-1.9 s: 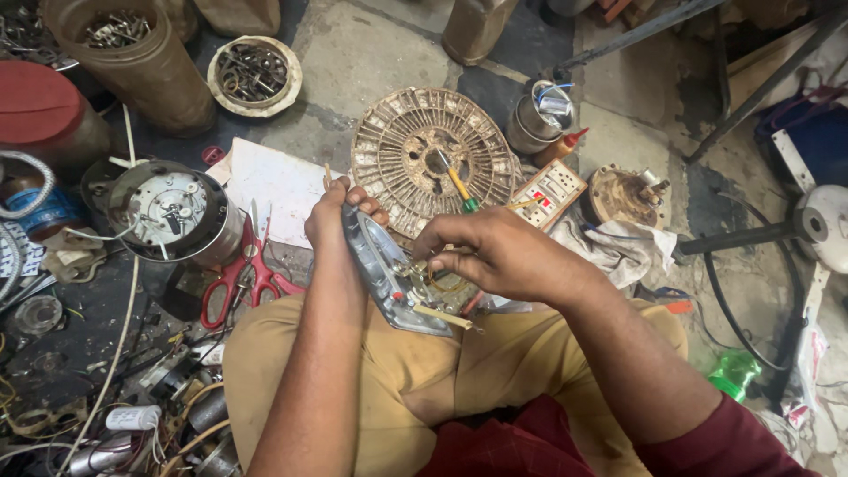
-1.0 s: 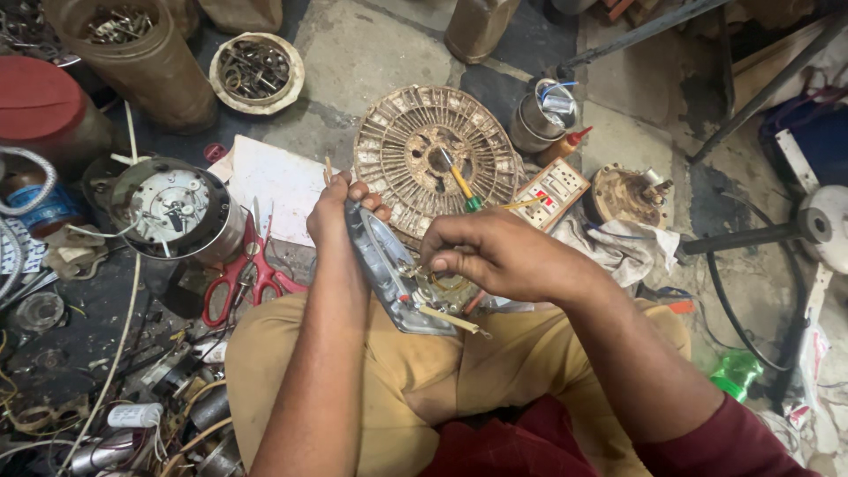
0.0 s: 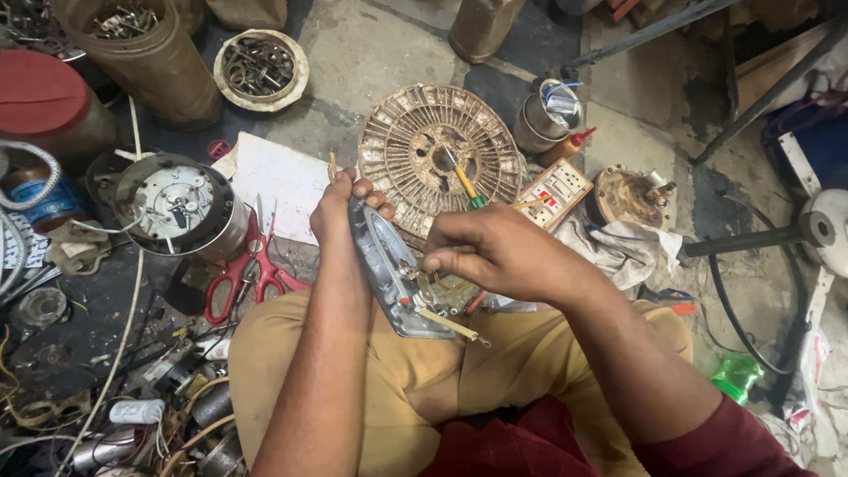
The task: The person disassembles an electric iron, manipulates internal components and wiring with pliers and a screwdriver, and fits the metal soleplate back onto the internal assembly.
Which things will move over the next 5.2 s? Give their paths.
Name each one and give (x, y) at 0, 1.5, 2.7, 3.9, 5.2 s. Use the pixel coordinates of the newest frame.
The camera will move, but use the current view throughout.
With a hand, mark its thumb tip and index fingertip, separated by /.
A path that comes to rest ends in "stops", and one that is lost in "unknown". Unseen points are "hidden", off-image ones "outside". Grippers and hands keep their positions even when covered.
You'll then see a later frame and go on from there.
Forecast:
metal iron soleplate with heating element: (398, 276) (421, 173) (428, 157) stops
test lead probe: (331, 164) (315, 149) (402, 239) stops
yellow test wire: hidden (459, 262) (522, 205) (531, 205) (524, 203)
left hand: (340, 173)/(351, 173) (321, 166)/(338, 160) (395, 259)/(395, 248) (404, 246)/(397, 236) (394, 248)/(388, 243)
right hand: (431, 266)/(438, 261) (428, 180)/(449, 170) (462, 281)/(451, 270) (457, 270)/(446, 265) (458, 263)/(445, 262)

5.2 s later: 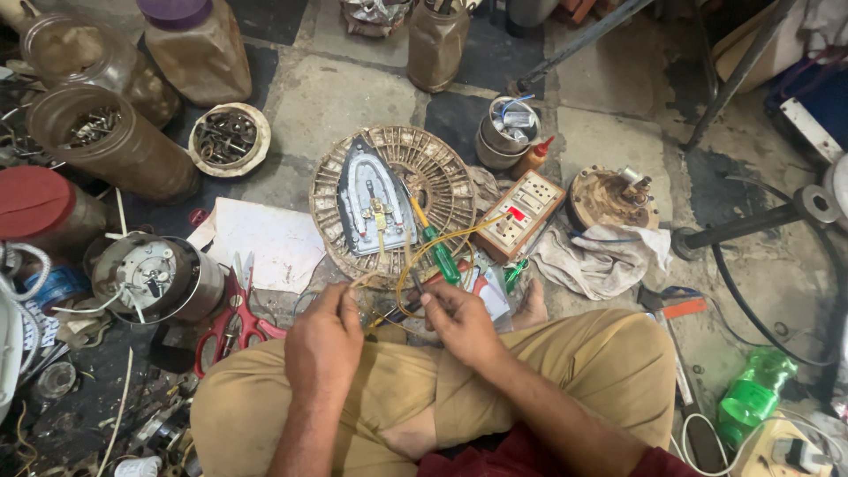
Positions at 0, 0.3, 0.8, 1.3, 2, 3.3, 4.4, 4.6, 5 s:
metal iron soleplate with heating element: (371, 201) (371, 201) (365, 208) (366, 207) (380, 199) (380, 199) (380, 199) (380, 199) (388, 199)
test lead probe: (360, 281) (320, 274) (289, 267) (290, 269) (337, 276) (360, 290) hidden hidden hidden
test lead probe: (416, 281) (340, 295) (304, 269) (301, 270) (351, 278) (412, 281) (470, 304) (481, 302) (483, 303)
yellow test wire: (444, 238) (432, 246) (397, 277) (385, 281) (416, 248) (425, 247) (461, 248) (468, 243) (470, 241)
left hand: (347, 296)/(346, 291) (320, 297)/(327, 295) (297, 287)/(303, 288) (296, 287)/(303, 291) (344, 294)/(349, 293) (347, 298)/(346, 294) (369, 288)/(359, 310) (356, 267)/(345, 270) (368, 233)/(368, 229)
right hand: (422, 298)/(413, 298) (358, 327)/(356, 322) (361, 209)/(372, 199) (374, 220)/(362, 217) (356, 330)/(357, 313) (418, 298)/(407, 302) (472, 331)/(467, 323) (482, 333)/(476, 324) (487, 333)/(481, 323)

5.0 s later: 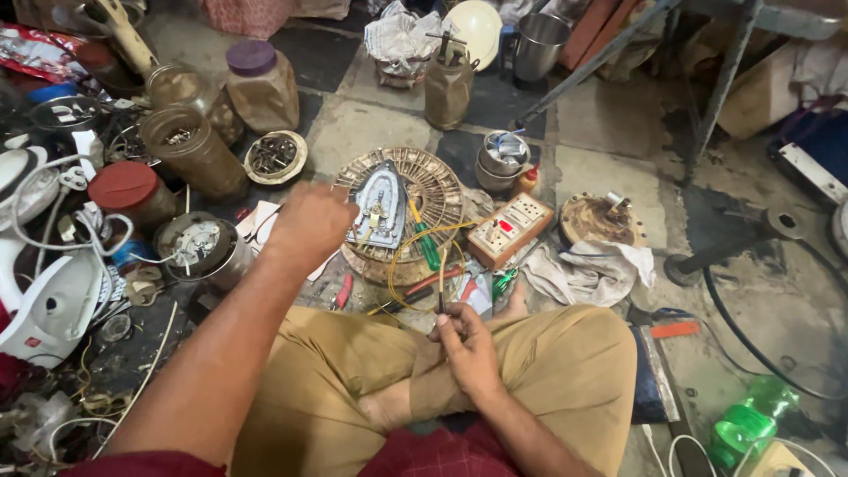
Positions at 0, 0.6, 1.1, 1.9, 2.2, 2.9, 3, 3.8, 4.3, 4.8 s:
metal iron soleplate with heating element: (379, 209) (333, 212) (333, 212) (333, 212) (333, 212) (333, 212) (333, 212) (358, 196) (357, 202) (365, 211)
test lead probe: hidden (365, 282) (207, 238) (235, 231) (240, 239) (257, 237) (254, 235) hidden hidden hidden
test lead probe: (441, 294) (371, 293) (225, 236) (248, 228) (253, 235) (266, 235) (264, 233) hidden hidden hidden
yellow test wire: (427, 235) (423, 235) (372, 233) (370, 234) (378, 240) (399, 239) (400, 229) (387, 243) stops
green-handled screwdriver with yellow shaft: (424, 237) (424, 237) (424, 237) (424, 237) (424, 237) (424, 237) (424, 237) (424, 237) (402, 218) (417, 212)
left hand: (339, 219)/(342, 217) (361, 303)/(363, 300) (212, 254)/(217, 254) (234, 244)/(243, 246) (237, 254)/(242, 255) (255, 251)/(257, 252) (252, 250)/(254, 252) (369, 217)/(334, 188) (336, 218)/(323, 196) (343, 211)/(336, 204)
right hand: (441, 320)/(440, 313) (383, 329)/(382, 316) (450, 232)/(469, 207) (458, 247)/(478, 236) (465, 248)/(481, 239) (466, 241)/(484, 231) (469, 234)/(486, 231) (479, 233)/(486, 223) (406, 261)/(396, 222) (409, 249)/(412, 209)

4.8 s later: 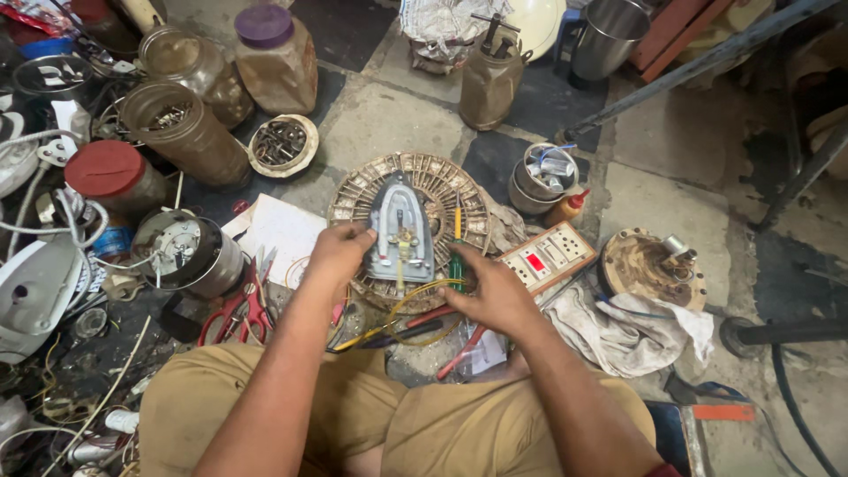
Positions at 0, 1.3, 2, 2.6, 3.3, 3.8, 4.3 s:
metal iron soleplate with heating element: (400, 235) (429, 245) (462, 303) (469, 318) (487, 316) (480, 312) (471, 314)
yellow-handled screwdriver: (358, 339) hidden (464, 357) (457, 370) (454, 375) hidden hidden
green-handled screwdriver with yellow shaft: (457, 256) (505, 260) stops
left hand: (375, 236)/(368, 226) (424, 261)/(375, 217) (403, 333)/(378, 287) (415, 360)/(433, 322) (426, 367)/(463, 336) (450, 350)/(469, 287) (450, 363)/(467, 291)
right hand: (444, 295)/(453, 245) (470, 317)/(479, 246) (578, 291)/(487, 293) (563, 285)/(464, 287) (569, 279)/(464, 260) (545, 275)/(473, 260) (535, 284)/(467, 267)

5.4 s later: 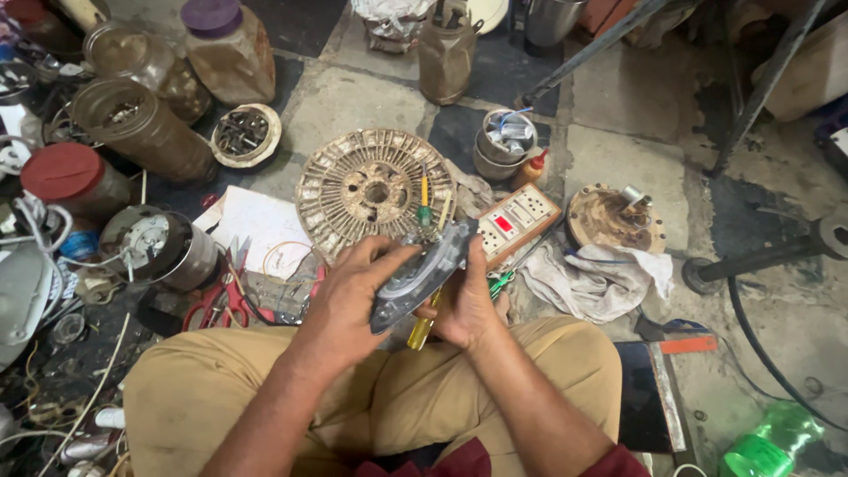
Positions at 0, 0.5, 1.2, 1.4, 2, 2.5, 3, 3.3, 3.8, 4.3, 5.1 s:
metal iron soleplate with heating element: (424, 276) (426, 280) (429, 273) (428, 273) (423, 278) (389, 269) (344, 268) (325, 243) (333, 271) (329, 243) (341, 233)
yellow-handled screwdriver: (421, 327) (422, 334) (411, 339) (412, 339) (410, 344) (414, 339) (412, 355) (439, 441) (438, 329) (432, 315) (438, 308)
left hand: (409, 305)/(417, 246) (411, 310)/(415, 251) (398, 302)/(405, 256) (397, 303)/(407, 258) (386, 308)/(404, 258) (352, 258)/(359, 246) (352, 267)/(347, 255) (340, 268)/(329, 262) (335, 298)/(317, 269) (332, 265)/(313, 239) (344, 259)/(324, 227)
right hand: (484, 240)/(418, 254) (486, 242)/(419, 256) (475, 236)/(418, 246) (477, 236)/(418, 245) (469, 236)/(416, 240) (435, 243)/(394, 247) (422, 271)/(402, 286) (424, 406)/(412, 400) (428, 337)/(421, 301) (419, 323)/(410, 289) (421, 304)/(415, 273)

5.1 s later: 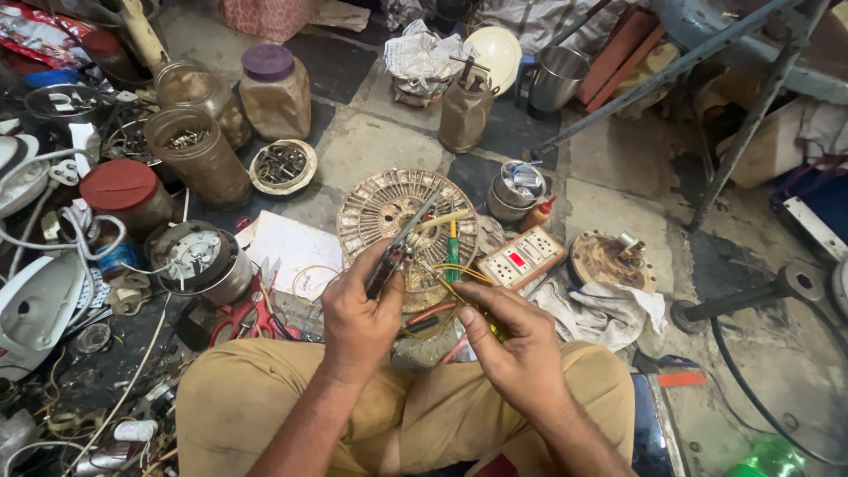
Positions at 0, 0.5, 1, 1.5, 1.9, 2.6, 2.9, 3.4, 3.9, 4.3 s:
metal iron soleplate with heating element: (400, 246) (395, 247) (385, 249) (378, 250) (379, 251) (379, 251) (381, 251) (385, 254) stops
yellow-handled screwdriver: (480, 315) (473, 312) (465, 314) (461, 312) (456, 308) (455, 311) (452, 307) (458, 304) stops
left hand: (399, 269)/(388, 240) (400, 270)/(385, 241) (393, 271)/(378, 246) (390, 273)/(379, 265) (390, 273)/(379, 261) (390, 275)/(381, 263) (392, 276)/(382, 263) (397, 280)/(387, 264) stops
right hand: (465, 311)/(461, 285) (464, 313)/(458, 288) (452, 312)/(448, 286) (445, 314)/(441, 284) (452, 317)/(438, 287) (443, 316)/(435, 285) (441, 314)/(434, 285) (447, 308)/(448, 285) (452, 302)/(455, 288) (450, 304)/(453, 291)

